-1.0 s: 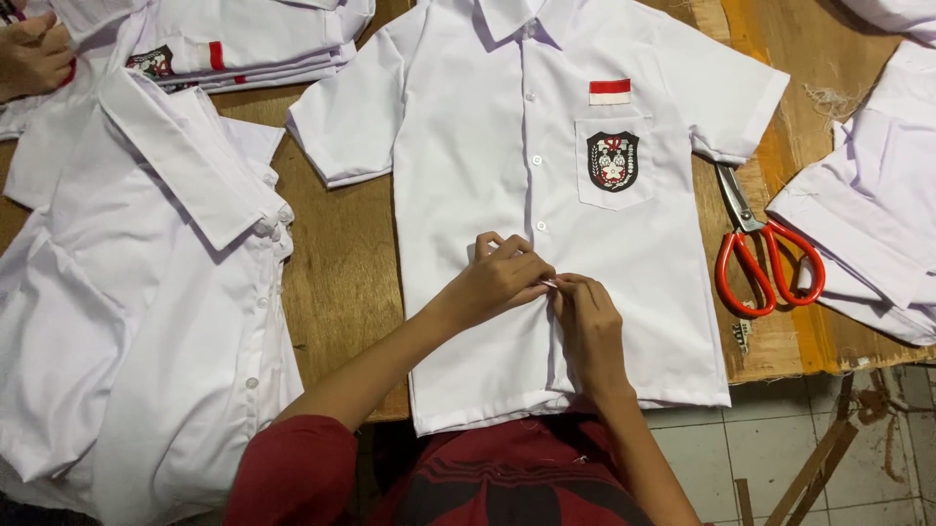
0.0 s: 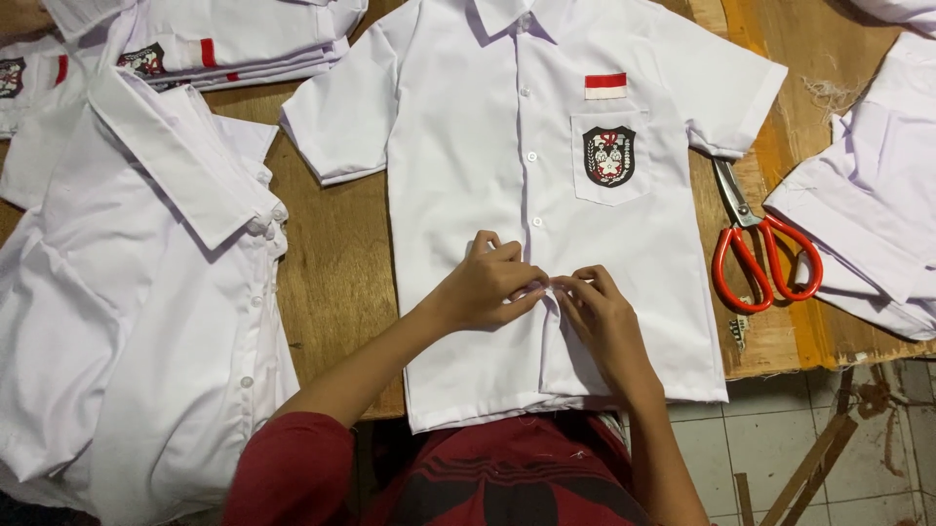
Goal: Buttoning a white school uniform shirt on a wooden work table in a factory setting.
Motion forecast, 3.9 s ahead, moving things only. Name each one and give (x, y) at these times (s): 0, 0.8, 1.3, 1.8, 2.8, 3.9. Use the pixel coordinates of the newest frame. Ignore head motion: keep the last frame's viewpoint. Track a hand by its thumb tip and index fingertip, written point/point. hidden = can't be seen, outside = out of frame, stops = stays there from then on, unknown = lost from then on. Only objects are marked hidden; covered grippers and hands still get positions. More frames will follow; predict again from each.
white short-sleeved school uniform shirt: (535, 199) (535, 197) (534, 203) (537, 207) (543, 225) (539, 223)
left hand: (540, 291)/(539, 283) (541, 289)/(532, 279) (509, 283)/(507, 278) (417, 344)/(387, 313) (547, 252)/(567, 218) (541, 257)/(566, 226)
right hand: (559, 297)/(551, 283) (553, 294)/(554, 291) (661, 319)/(690, 299) (708, 340)/(711, 326) (554, 431)/(531, 413) (617, 443)/(623, 442)

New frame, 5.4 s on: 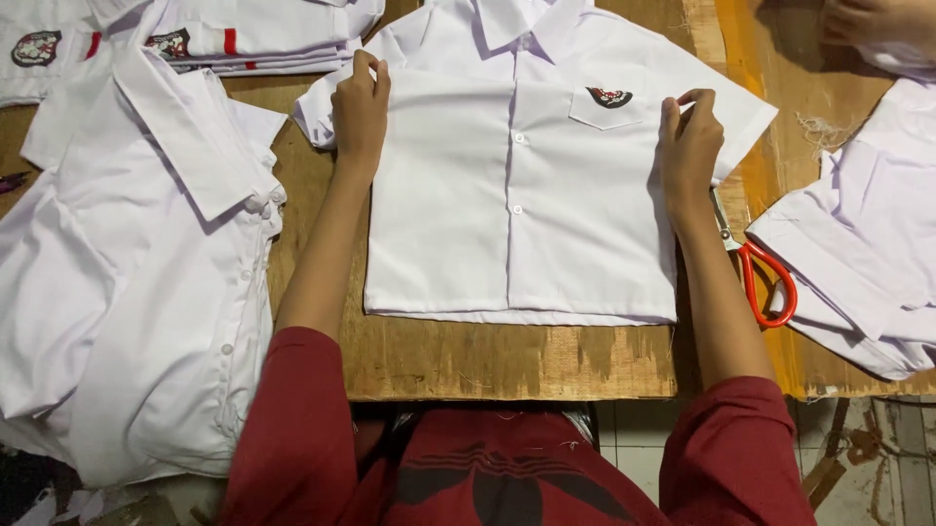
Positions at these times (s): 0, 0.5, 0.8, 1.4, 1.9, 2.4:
left hand: (381, 64)/(376, 75) (518, 216)/(542, 195) (516, 220)/(541, 195) (515, 220)/(541, 194) (515, 220)/(537, 199) (515, 229)/(530, 223)
right hand: (673, 100)/(682, 104) (530, 317)/(526, 266) (545, 399)/(535, 367) (514, 356)/(507, 317) (510, 331)/(520, 301) (507, 315)/(510, 301)

